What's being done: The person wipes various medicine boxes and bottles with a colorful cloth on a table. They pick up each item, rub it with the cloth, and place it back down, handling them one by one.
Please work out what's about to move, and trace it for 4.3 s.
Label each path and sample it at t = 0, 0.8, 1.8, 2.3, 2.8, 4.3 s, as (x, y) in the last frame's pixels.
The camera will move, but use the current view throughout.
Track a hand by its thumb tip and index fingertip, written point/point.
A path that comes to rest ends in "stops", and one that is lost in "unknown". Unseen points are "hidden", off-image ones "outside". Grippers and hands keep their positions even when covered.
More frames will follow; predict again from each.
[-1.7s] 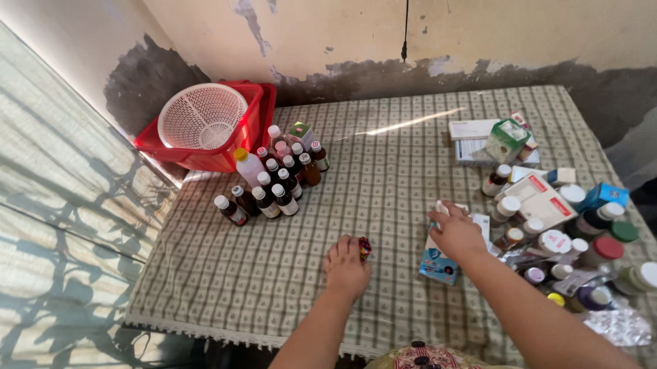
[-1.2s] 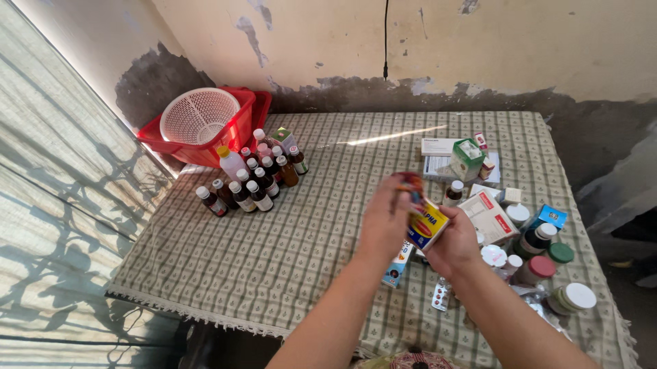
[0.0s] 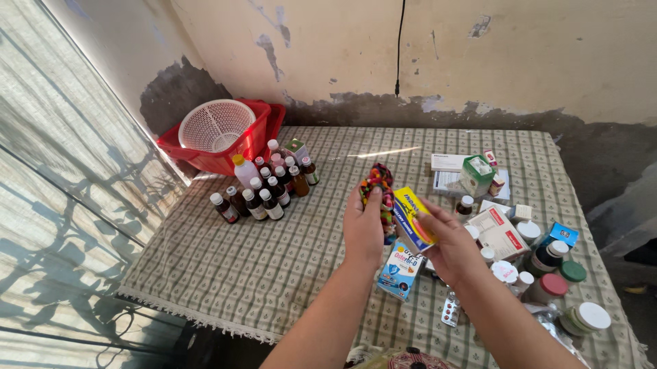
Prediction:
colorful patterned cloth: (380, 195) (402, 188) (396, 192) (377, 207) (385, 233) (233, 282)
small white medicine box with yellow and blue front: (414, 218) (422, 230) (414, 233) (422, 211) (422, 205) (220, 244)
left hand: (378, 190)/(382, 183) (404, 203)/(395, 174) (392, 211)/(393, 187) (366, 193)/(369, 181) (371, 216)/(381, 211) (230, 274)/(212, 266)
right hand: (425, 215)/(419, 201) (429, 203)/(411, 202) (414, 218)/(410, 191) (447, 205)/(413, 189) (446, 206)/(422, 191) (246, 260)/(269, 231)

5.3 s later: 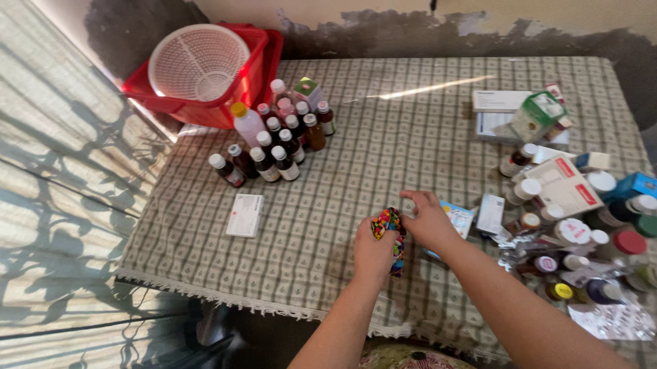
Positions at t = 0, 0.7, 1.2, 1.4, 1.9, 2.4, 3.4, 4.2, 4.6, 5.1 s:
colorful patterned cloth: (390, 234) (420, 250) (392, 210) (426, 191) (443, 178) (456, 183) (516, 210) (540, 189) (541, 157) (541, 165)
blue and white Osterol-D box: (454, 222) (424, 225) (449, 202) (455, 213) (472, 206) (478, 241) (494, 170) (542, 138) (548, 132) (512, 161)
left hand: (394, 232)/(383, 223) (422, 250)/(410, 242) (394, 202)/(377, 191) (442, 201)/(410, 177) (446, 189)/(432, 160) (461, 202)/(453, 174) (520, 256)/(537, 210) (532, 235)/(555, 184) (541, 198)/(556, 145) (534, 183)/(549, 146)
right hand: (400, 219)/(402, 193) (429, 251)/(421, 203) (456, 185)/(446, 164) (452, 189)/(426, 184) (475, 181)/(438, 175) (485, 198)/(455, 162) (551, 157)/(493, 135) (575, 138)/(559, 102) (556, 148)/(570, 91) (520, 178)/(511, 130)

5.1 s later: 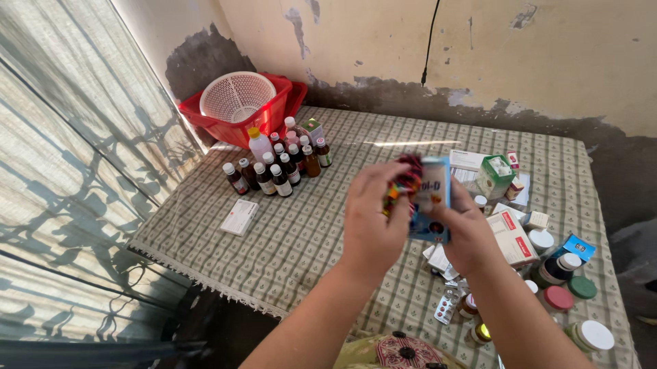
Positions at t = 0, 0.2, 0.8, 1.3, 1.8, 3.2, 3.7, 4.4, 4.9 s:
colorful patterned cloth: (403, 184) (422, 191) (456, 230) (377, 248) (263, 261) (357, 253) (403, 237) (403, 238) (406, 231)
blue and white Osterol-D box: (431, 197) (431, 218) (472, 210) (400, 194) (271, 208) (211, 227) stops
green and white open-top box: (495, 176) (495, 176) (495, 176) (495, 176) (495, 176) (495, 176) (495, 176) (492, 173) (477, 205)
left hand: (402, 198)/(405, 170) (419, 215)/(426, 183) (462, 261)/(457, 239) (372, 267)/(373, 251) (250, 225)/(245, 223) (356, 257)/(346, 236) (406, 256)/(408, 231) (406, 263)/(409, 238) (402, 235)/(399, 217)
right hand: (432, 209)/(434, 173) (417, 229)/(420, 215) (488, 217)/(460, 205) (412, 199)/(390, 196) (263, 213)/(266, 209) (370, 239)/(364, 228) (459, 223)/(458, 210) (491, 183)/(501, 179) (500, 195)/(492, 190)

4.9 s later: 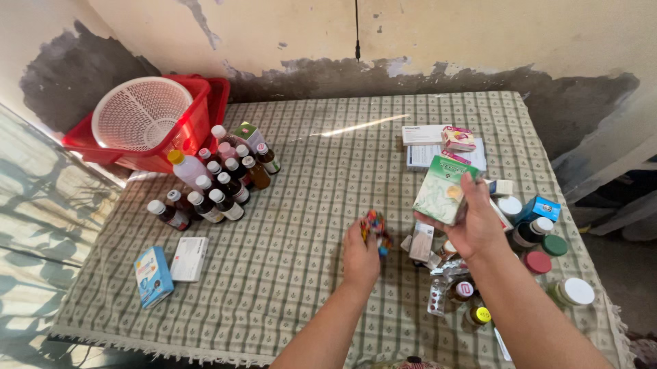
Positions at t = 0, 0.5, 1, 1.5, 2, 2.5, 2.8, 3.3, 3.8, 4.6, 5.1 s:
colorful patterned cloth: (377, 231) (365, 221) (324, 210) (303, 207) (279, 205) (274, 264) (193, 244) (171, 246) (147, 240) (322, 228) (372, 232)
green and white open-top box: (445, 190) (382, 184) (358, 197) (350, 196) (324, 218) (277, 211) (266, 211) (200, 262) (149, 229) (145, 241) (145, 241)
left hand: (375, 236)/(366, 217) (373, 248)/(372, 214) (317, 212)/(321, 188) (295, 198)/(295, 178) (274, 207)/(272, 185) (248, 229)/(273, 223) (181, 239)/(183, 221) (172, 260)/(166, 235) (157, 254)/(146, 233) (326, 246)/(324, 222) (383, 250)/(379, 225)
right hand: (468, 178)/(457, 172) (409, 186)/(394, 172) (357, 195)/(364, 175) (356, 187)/(360, 174) (308, 230)/(313, 189) (236, 241)/(267, 184) (244, 239)/(270, 191) (195, 292)/(210, 223) (206, 306)/(221, 267) (326, 281)/(329, 246) (437, 201)/(442, 173)

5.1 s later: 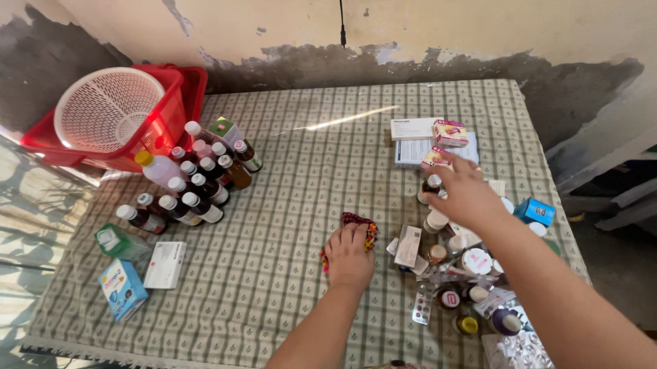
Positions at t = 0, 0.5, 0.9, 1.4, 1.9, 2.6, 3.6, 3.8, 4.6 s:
colorful patterned cloth: (357, 232) (357, 234) (357, 233) (354, 234) (354, 232) (354, 234) (345, 224) (263, 209) (189, 217)
long white Hinocam box: (414, 128) (414, 128) (412, 129) (410, 127) (410, 127) (401, 116) (345, 188) (304, 243) (219, 230)
brown medicine bottle with white cap: (429, 189) (429, 189) (429, 189) (368, 175) (391, 183) stops
pink and yellow medicine box: (450, 132) (449, 127) (450, 145) (450, 170) stops
left hand: (370, 250)/(365, 224) (368, 254)/(363, 227) (368, 254)/(362, 228) (368, 252)/(362, 226) (368, 253)/(362, 227) (369, 253)/(362, 227) (358, 236)/(339, 210) (275, 220)/(257, 196) (183, 214)/(184, 190)
right hand: (425, 199)/(431, 169) (422, 166)/(435, 121) (425, 170)/(425, 147) (363, 165)/(371, 147) (381, 183)/(392, 166) (403, 140)/(415, 108) (370, 206)/(342, 213) (311, 239)/(305, 234) (226, 233)/(241, 198)

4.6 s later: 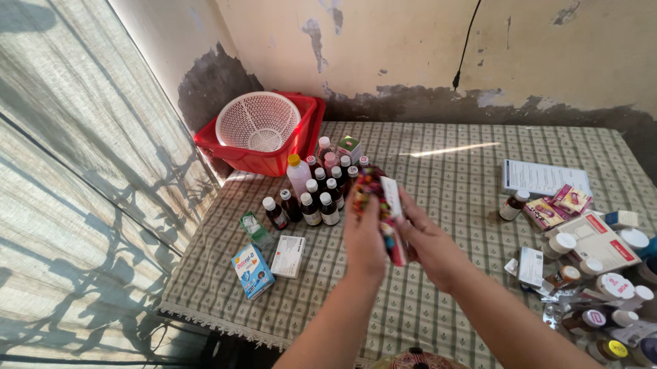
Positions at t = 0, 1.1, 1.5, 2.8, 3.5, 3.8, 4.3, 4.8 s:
colorful patterned cloth: (374, 203) (403, 199) (422, 206) (365, 213) (324, 271) (313, 294) (329, 300) (399, 278)
long white Hinocam box: (394, 217) (419, 197) (432, 190) (398, 251) (365, 218) (310, 249) (306, 256) (315, 251)
left hand: (374, 199)/(369, 180) (409, 209)/(397, 183) (432, 221)/(420, 193) (371, 229)/(354, 197) (329, 264)/(324, 249) (305, 275)/(306, 270) (308, 290)/(318, 285) (378, 267)/(376, 266)
right hand: (401, 220)/(400, 196) (425, 191)/(410, 185) (433, 190)/(429, 173) (388, 226)/(375, 219) (360, 219)/(390, 197) (312, 271)/(335, 240) (327, 281)/(326, 267) (463, 286)/(450, 273)

